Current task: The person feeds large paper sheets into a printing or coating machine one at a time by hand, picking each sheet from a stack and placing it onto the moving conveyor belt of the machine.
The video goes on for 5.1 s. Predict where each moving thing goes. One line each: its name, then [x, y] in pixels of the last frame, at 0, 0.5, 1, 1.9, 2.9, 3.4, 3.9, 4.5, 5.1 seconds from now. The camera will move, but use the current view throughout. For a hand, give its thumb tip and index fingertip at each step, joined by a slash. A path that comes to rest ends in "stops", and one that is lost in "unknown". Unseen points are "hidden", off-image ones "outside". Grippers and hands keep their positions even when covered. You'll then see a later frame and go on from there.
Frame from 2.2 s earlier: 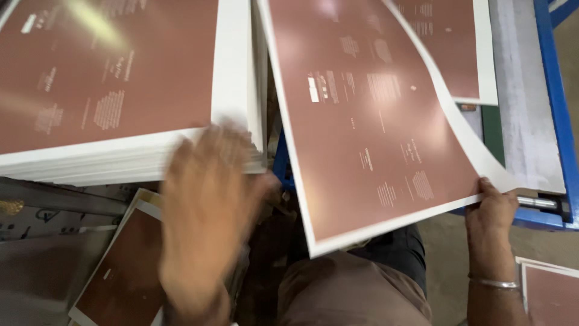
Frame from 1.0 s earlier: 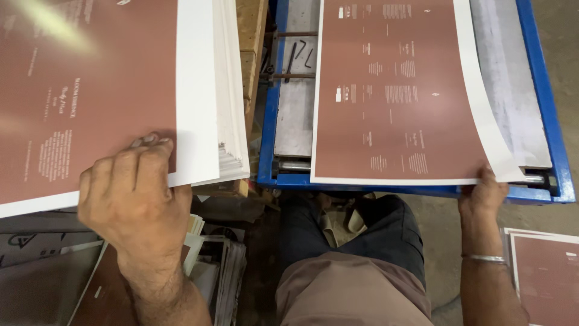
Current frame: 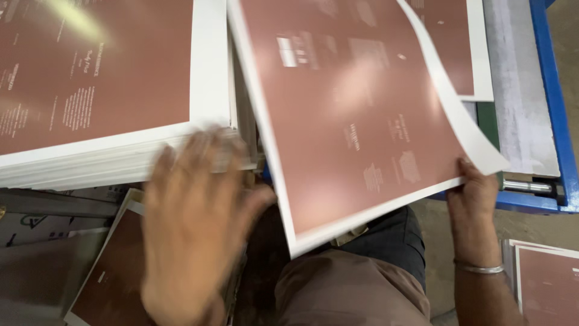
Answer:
brown printed paper sheet: [348, 86] [418, 118] [404, 118] [438, 47] hidden hidden hidden hidden hidden
brown printed paper sheet: [86, 45] [100, 47] [100, 55] [199, 81] [418, 111] [405, 111] [409, 69] stops
brown printed paper sheet: hidden hidden hidden hidden [92, 55] [96, 57] [100, 39] [264, 48] [414, 94]
brown printed paper sheet: hidden hidden hidden hidden hidden hidden hidden [48, 50] [99, 49]
left hand: [272, 195]/[237, 145] [185, 125]/[175, 120] [169, 138]/[162, 132] [329, 175]/[322, 146] [187, 131]/[170, 119] [157, 140]/[160, 136] [149, 147]/[141, 118] [370, 224]/[357, 174] [187, 129]/[183, 111]
right hand: [462, 156]/[468, 144] [495, 222]/[505, 217] [490, 211]/[499, 203] [413, 197]/[385, 167] [502, 211]/[508, 207] [502, 201]/[508, 197] [451, 180]/[439, 177] [416, 156]/[405, 150] [491, 192]/[496, 190]

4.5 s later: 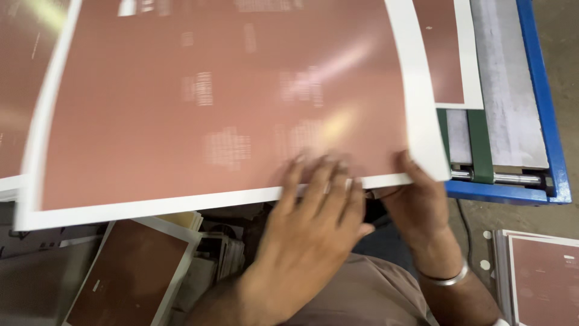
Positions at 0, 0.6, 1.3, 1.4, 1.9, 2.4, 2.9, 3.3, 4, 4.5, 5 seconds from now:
brown printed paper sheet: [240, 63] [406, 95] [396, 97] [397, 90] [387, 49] [387, 49] [387, 49] [387, 49] hidden hidden hidden
brown printed paper sheet: [20, 63] [77, 60] [74, 64] [70, 66] [34, 58] [249, 72] [395, 93] [398, 124] [394, 62] stops
brown printed paper sheet: hidden hidden hidden hidden [138, 100] [138, 100] [47, 78] [63, 61] [39, 51] [192, 72] [390, 71]
left hand: [363, 230]/[349, 179] [175, 137]/[169, 119] [152, 142]/[157, 141] [152, 140]/[157, 141] [95, 140]/[88, 121] [358, 231]/[333, 178] [176, 128]/[165, 114] [169, 127]/[165, 132] [101, 153]/[91, 129] [369, 202]/[354, 159] [187, 137]/[160, 110]
right hand: [410, 157]/[399, 150] [487, 188]/[492, 185] [490, 186]/[495, 182] [486, 172]/[488, 168] [427, 166]/[413, 160] [419, 150]/[412, 135] [490, 180]/[496, 176] [490, 226]/[497, 219] [437, 167]/[427, 165] [403, 163]/[383, 149] [481, 162]/[492, 153]

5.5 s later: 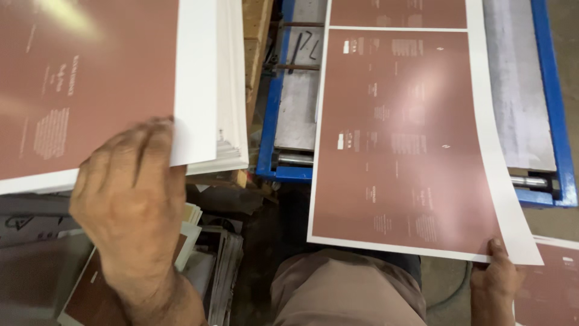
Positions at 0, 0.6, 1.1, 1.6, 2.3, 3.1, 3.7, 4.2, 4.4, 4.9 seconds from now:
brown printed paper sheet: [407, 134] [409, 94] [423, 56] [423, 56] [423, 56] hidden hidden hidden hidden hidden
brown printed paper sheet: [72, 59] [85, 69] [117, 79] [317, 70] [411, 128] [409, 77] [441, 37] stops
brown printed paper sheet: hidden hidden hidden [74, 61] [94, 54] [73, 67] [198, 85] [382, 65] [408, 87] [403, 123]
brown printed paper sheet: hidden hidden hidden hidden hidden hidden outside outside [55, 79] [70, 65]
left hand: [172, 137]/[163, 131] [169, 149]/[158, 151] [251, 173]/[236, 145] [299, 227]/[263, 182] [190, 152]/[170, 138] [175, 171]/[144, 144] [372, 209]/[368, 171] [214, 152]/[182, 116] [183, 134]/[179, 121] [181, 140]/[159, 130]
right hand: [499, 240]/[505, 234] [475, 179]/[475, 175] [439, 178]/[420, 160] [456, 152]/[452, 141] [514, 236]/[519, 230] [461, 177]/[450, 175] [403, 198]/[369, 174] [489, 160]/[496, 150] [503, 181]/[511, 175] [502, 232]/[510, 226]

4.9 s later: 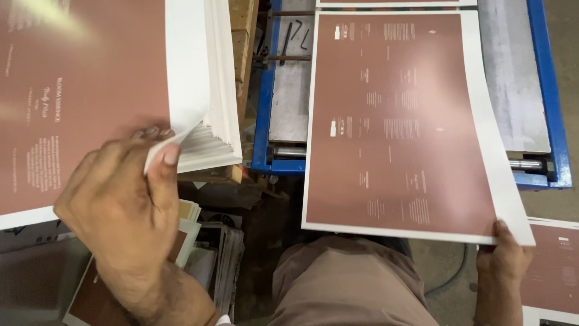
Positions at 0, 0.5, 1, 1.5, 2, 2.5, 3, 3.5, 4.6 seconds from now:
brown printed paper sheet: [403, 120] [389, 79] [423, 68] [423, 68] hidden hidden hidden hidden hidden
brown printed paper sheet: [63, 77] [45, 103] [174, 80] [368, 60] [405, 103] [395, 111] [396, 63] stops
brown printed paper sheet: hidden hidden outside outside [57, 73] [80, 80] [56, 80] [211, 108] [394, 123]
brown printed paper sheet: hidden hidden hidden hidden hidden hidden hidden outside [64, 58]
left hand: [182, 150]/[159, 139] [187, 183]/[170, 162] [357, 164]/[342, 135] [257, 174]/[206, 125] [161, 114]/[143, 113] [146, 164]/[148, 168] [156, 189]/[137, 163] [364, 197]/[356, 160] [149, 149]/[149, 149]
right hand: [503, 225]/[511, 219] [472, 157]/[469, 152] [414, 170]/[384, 146] [483, 136]/[485, 123] [502, 200]/[507, 196] [491, 202]/[494, 197] [427, 180]/[416, 176] [398, 175]/[381, 157] [481, 224]/[490, 216]

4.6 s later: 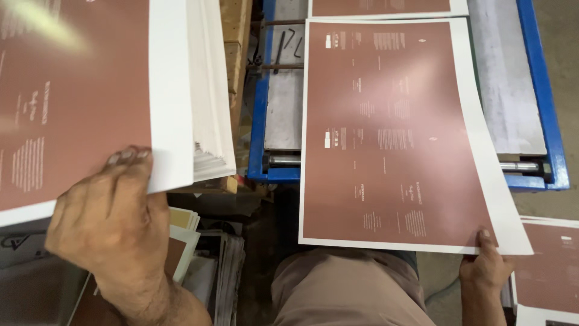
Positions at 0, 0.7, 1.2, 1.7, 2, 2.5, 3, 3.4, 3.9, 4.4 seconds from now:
brown printed paper sheet: [394, 131] [402, 73] [458, 39] [458, 39] hidden hidden hidden hidden hidden hidden
brown printed paper sheet: [54, 77] [41, 80] [37, 75] [304, 74] [402, 77] [406, 109] [414, 60] stops
brown printed paper sheet: hidden hidden hidden [47, 73] [41, 74] [67, 69] [62, 75] [134, 96] [328, 90] [406, 108]
left hand: [142, 165]/[142, 165] [138, 166]/[145, 170] [121, 183]/[117, 161] [302, 236]/[276, 195] [169, 158]/[154, 136] [132, 172]/[145, 165] [160, 182]/[146, 162] [258, 189]/[250, 167] [267, 219]/[239, 181] [165, 153]/[164, 150]
right hand: [485, 231]/[495, 223] [477, 141]/[487, 132] [420, 154]/[405, 145] [445, 143]/[445, 129] [484, 164]/[501, 157] [483, 214]/[493, 208] [448, 174]/[441, 172] [408, 178]/[386, 156] [460, 146]/[463, 134] [500, 204]/[503, 201]

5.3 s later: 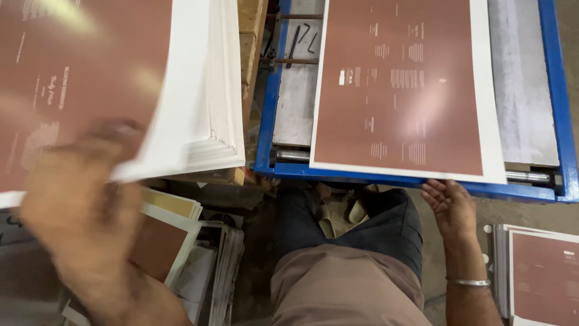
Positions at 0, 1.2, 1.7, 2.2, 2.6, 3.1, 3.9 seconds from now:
brown printed paper sheet: [63, 68] [405, 85] [399, 126] [404, 81] [393, 50] stops
brown printed paper sheet: hidden [54, 66] [76, 61] [69, 69] [50, 63] [259, 93] [397, 124]
brown printed paper sheet: hidden hidden hidden hidden [148, 140] [148, 140] [78, 59]
left hand: [125, 158]/[120, 146] [183, 128]/[162, 98] [147, 135]/[152, 137] [169, 144]/[162, 140] [118, 147]/[117, 136] [319, 230]/[297, 180] [165, 145]/[154, 136]
right hand: [454, 178]/[442, 177] [498, 176]/[506, 166] [499, 230]/[505, 224] [476, 171]/[468, 172] [421, 170]/[407, 163] [423, 147]/[420, 134] [489, 228]/[496, 222]

